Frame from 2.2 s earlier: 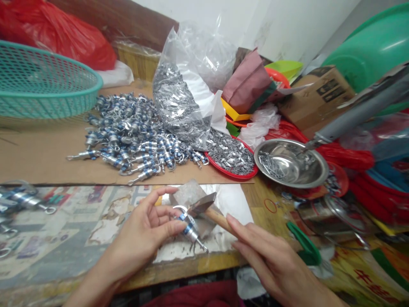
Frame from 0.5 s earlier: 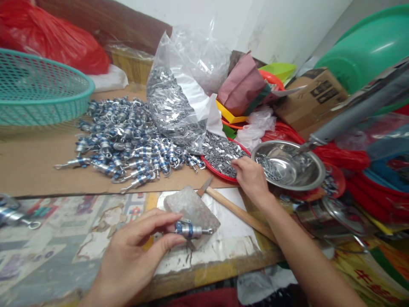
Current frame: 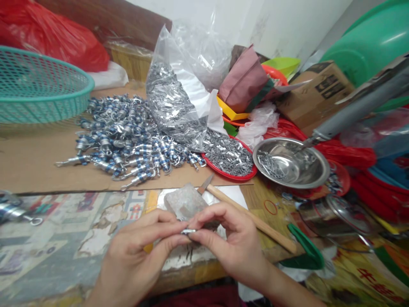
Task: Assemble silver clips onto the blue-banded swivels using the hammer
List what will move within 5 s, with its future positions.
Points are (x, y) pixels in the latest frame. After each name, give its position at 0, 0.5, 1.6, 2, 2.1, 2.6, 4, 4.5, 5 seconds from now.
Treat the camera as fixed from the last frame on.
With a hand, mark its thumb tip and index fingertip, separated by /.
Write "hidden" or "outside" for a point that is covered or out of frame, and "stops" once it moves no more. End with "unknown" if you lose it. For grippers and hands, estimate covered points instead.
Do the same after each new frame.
wooden-handled hammer: (233, 205) (233, 205) (233, 205) (233, 205) (233, 205) (233, 205) (218, 204) (236, 207) (236, 207)
blue-banded swivel: (187, 232) (185, 233) (183, 232) (183, 231) (181, 232) (178, 229) (172, 235) hidden hidden
left hand: (184, 233)/(193, 228) (180, 227)/(186, 231) (184, 229)/(169, 205) (183, 231)/(170, 207) (183, 231)/(170, 207) (183, 232)/(169, 207) (168, 232)/(155, 203) (112, 168)/(115, 173) (136, 161)/(124, 136)
right hand: (193, 232)/(195, 225) (202, 242)/(186, 241) (216, 184)/(208, 182) (197, 221)/(185, 228) (195, 228)/(183, 232) (191, 238)/(178, 236) (230, 218)/(216, 198) (231, 181)/(225, 179) (226, 163)/(227, 161)

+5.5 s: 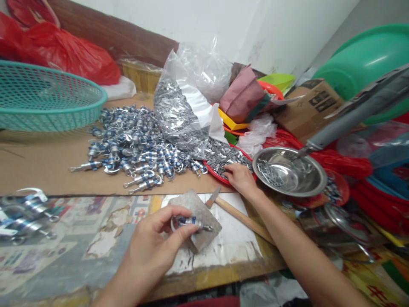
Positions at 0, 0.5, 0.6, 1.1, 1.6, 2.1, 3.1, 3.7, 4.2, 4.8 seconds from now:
blue-banded swivel: (192, 223) (191, 223) (192, 221) (190, 221) (191, 221) (188, 223) (189, 244) stops
left hand: (197, 223)/(193, 217) (181, 219)/(180, 199) (180, 220)/(177, 197) (186, 218)/(192, 209) (183, 215)/(188, 214) (184, 213)/(185, 217) (188, 237)/(182, 200) (189, 235)/(180, 198) (186, 230)/(179, 199) (186, 232)/(180, 199)
right hand: (222, 171)/(223, 167) (209, 190)/(206, 190) (200, 206)/(188, 211) (190, 220)/(195, 209) (193, 231)/(195, 213) (203, 230)/(187, 229) (224, 168)/(225, 163) (201, 211)/(201, 218) (193, 218)/(185, 225) (191, 226)/(184, 231)

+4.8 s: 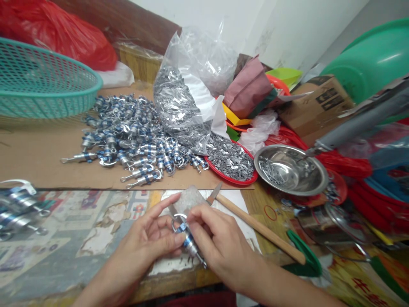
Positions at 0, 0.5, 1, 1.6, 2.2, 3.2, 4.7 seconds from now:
wooden-handled hammer: (244, 216) (244, 216) (245, 208) (224, 227) (239, 216) stops
blue-banded swivel: (189, 240) (188, 241) (190, 240) (190, 241) (195, 231) (197, 230) (189, 236)
left hand: (188, 230)/(180, 196) (189, 231)/(181, 195) (190, 230)/(179, 195) (190, 230)/(180, 196) (185, 227)/(189, 232) (190, 227)/(193, 228) (182, 228)/(186, 237)
right hand: (193, 224)/(186, 229) (195, 221)/(187, 220) (242, 218)/(236, 207) (237, 236)/(220, 212) (230, 170)/(230, 168) (218, 178)/(218, 173) (206, 239)/(192, 237)

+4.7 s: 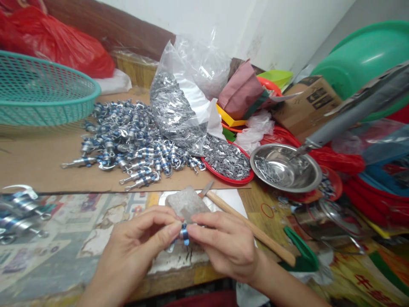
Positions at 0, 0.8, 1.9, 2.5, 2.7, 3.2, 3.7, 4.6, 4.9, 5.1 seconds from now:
wooden-handled hammer: (233, 213) (233, 213) (233, 213) (233, 213) (233, 213) (224, 207) (218, 229) (226, 204) stops
left hand: (178, 226)/(182, 234) (188, 227)/(178, 200) (183, 230)/(176, 197) (183, 230)/(175, 197) (182, 229)/(175, 197) (184, 229)/(175, 197) (184, 229)/(174, 197) (186, 232)/(188, 236) (186, 229)/(189, 214) (184, 229)/(188, 212)
right hand: (201, 235)/(187, 234) (224, 166)/(226, 162) (191, 223)/(180, 226) (197, 228)/(177, 234) (205, 234)/(177, 236) (229, 214)/(226, 208) (251, 249)/(226, 230) (219, 164)/(217, 163) (200, 208)/(195, 204) (188, 230)/(184, 231)

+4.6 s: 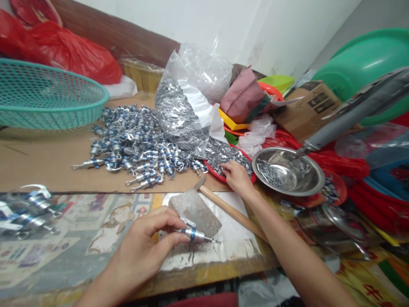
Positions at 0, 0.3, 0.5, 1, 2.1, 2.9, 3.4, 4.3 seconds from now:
blue-banded swivel: (193, 234) (194, 232) (187, 228) (192, 230) (189, 231) (188, 237) stops
left hand: (188, 232)/(190, 236) (188, 230)/(191, 215) (186, 229)/(190, 213) (189, 231)/(201, 226) (191, 231)/(183, 202) (187, 231)/(178, 201) (187, 230)/(178, 202) (188, 229)/(179, 205)
right hand: (220, 167)/(218, 166) (201, 209)/(197, 206) (190, 230)/(186, 230) (204, 230)/(191, 233) (206, 212)/(201, 212) (199, 209)/(196, 207) (194, 225)/(183, 227) (195, 230)/(178, 219)

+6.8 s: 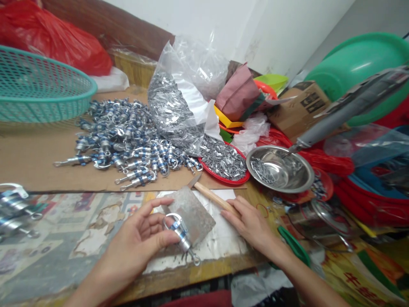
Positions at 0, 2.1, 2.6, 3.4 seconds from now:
blue-banded swivel: (182, 237) (7, 243) stops
blue-banded swivel: (141, 180) (149, 178) (177, 214) (192, 232)
left hand: (182, 228)/(172, 201) (161, 184)/(156, 160) (185, 219)/(170, 187) (187, 226)/(189, 224)
right hand: (227, 212)/(225, 208) (225, 162)/(224, 161) (185, 206)/(175, 208) (194, 221)/(181, 226)

